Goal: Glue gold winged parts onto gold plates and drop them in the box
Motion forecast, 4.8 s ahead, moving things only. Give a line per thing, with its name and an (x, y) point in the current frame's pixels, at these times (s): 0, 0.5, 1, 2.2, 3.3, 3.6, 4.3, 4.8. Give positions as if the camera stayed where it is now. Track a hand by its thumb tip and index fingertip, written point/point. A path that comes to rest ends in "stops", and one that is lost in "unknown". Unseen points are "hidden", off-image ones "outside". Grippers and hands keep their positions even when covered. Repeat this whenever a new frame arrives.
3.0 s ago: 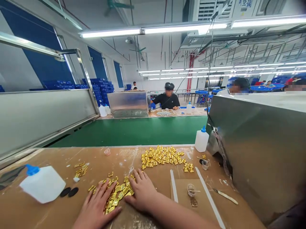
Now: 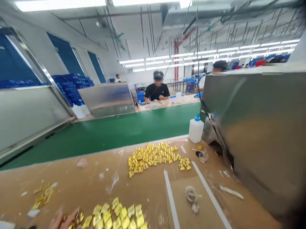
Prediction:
cotton swab glue applicator: (196, 195) (196, 195) (196, 195) (192, 175) (185, 169) stops

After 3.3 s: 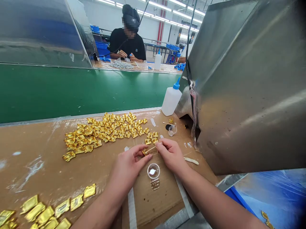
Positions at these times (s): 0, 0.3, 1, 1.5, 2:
right hand: (156, 143)/(163, 152) (158, 142)/(164, 152) (159, 167)/(167, 169) (158, 143)/(164, 152) (157, 143)/(164, 152)

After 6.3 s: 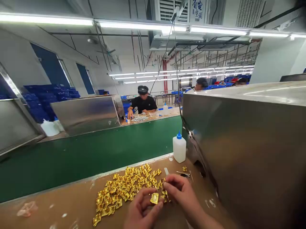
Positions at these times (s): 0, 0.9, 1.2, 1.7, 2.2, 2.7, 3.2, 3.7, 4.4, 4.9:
flat gold plate: hidden (153, 204) (153, 204) (155, 207) (155, 202) (156, 197) (155, 197) (155, 200) (152, 197) (155, 194)
gold winged part: (164, 181) (167, 179) (166, 178) (157, 198) (156, 194) (157, 193) (156, 194) (155, 198) (152, 194) (156, 192)
right hand: (163, 182)/(163, 184) (167, 177)/(166, 181) (166, 178)/(166, 183) (156, 204)/(154, 203) (155, 204)/(153, 205) (159, 200)/(155, 201) (156, 200)/(156, 201) (154, 203)/(159, 208) (152, 207)/(149, 192) (156, 196)/(154, 191)

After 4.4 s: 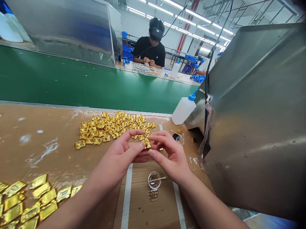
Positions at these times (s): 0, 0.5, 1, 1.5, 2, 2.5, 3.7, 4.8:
cotton swab glue applicator: (158, 179) (158, 179) (158, 179) (159, 177) (159, 170) (159, 163) (152, 153) (159, 159)
flat gold plate: (147, 144) (153, 143) (148, 146) (116, 151) (115, 157) stops
gold winged part: (147, 142) (153, 141) (148, 145) (117, 149) (115, 155) stops
flat gold plate: hidden hidden hidden hidden (91, 182) (147, 150) (148, 157) (149, 155)
left hand: (144, 140)/(146, 134) (143, 150)/(144, 137) (138, 147)/(143, 141) (109, 161)/(114, 159) (93, 182)/(88, 184) (149, 152)/(149, 152) (154, 160)/(152, 153) (155, 158)/(148, 152)
right hand: (148, 154)/(148, 139) (155, 145)/(151, 140) (155, 144)/(152, 147) (162, 179)/(177, 183) (155, 174)/(167, 180) (159, 166)/(171, 167) (158, 149)/(168, 157) (163, 152)/(175, 157)

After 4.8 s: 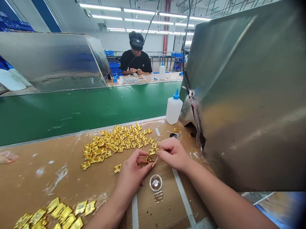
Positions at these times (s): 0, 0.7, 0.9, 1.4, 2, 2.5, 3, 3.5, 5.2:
cotton swab glue applicator: (155, 161) (151, 155) (151, 156) (151, 156) (150, 156) (150, 157) (152, 158) (156, 171) hidden
left hand: (154, 161)/(148, 157) (154, 163)/(149, 158) (154, 162)/(148, 158) (152, 161)/(147, 156) (155, 162)/(147, 159) (155, 163)/(148, 159) (154, 162)/(147, 158) (153, 156)/(149, 151) unknown
right hand: (158, 154)/(169, 156) (154, 151)/(165, 155) (154, 151)/(165, 155) (158, 174)/(166, 172) (154, 149)/(165, 154) (153, 151)/(164, 156) (155, 154)/(167, 156) (151, 178)/(167, 171) outside/(213, 220)

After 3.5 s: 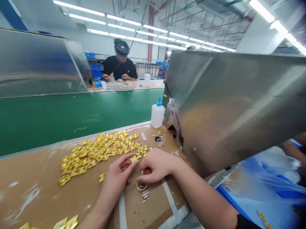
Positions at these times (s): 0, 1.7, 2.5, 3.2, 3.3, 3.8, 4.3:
gold winged part: hidden (188, 206) (142, 138) (143, 137) (144, 137) (147, 136) (148, 136)
right hand: (137, 181)/(152, 172) (190, 220)/(187, 204) (145, 138)/(144, 141) (146, 137)/(145, 140) (146, 137)/(144, 140) (150, 135)/(147, 136) (149, 137)/(147, 138)

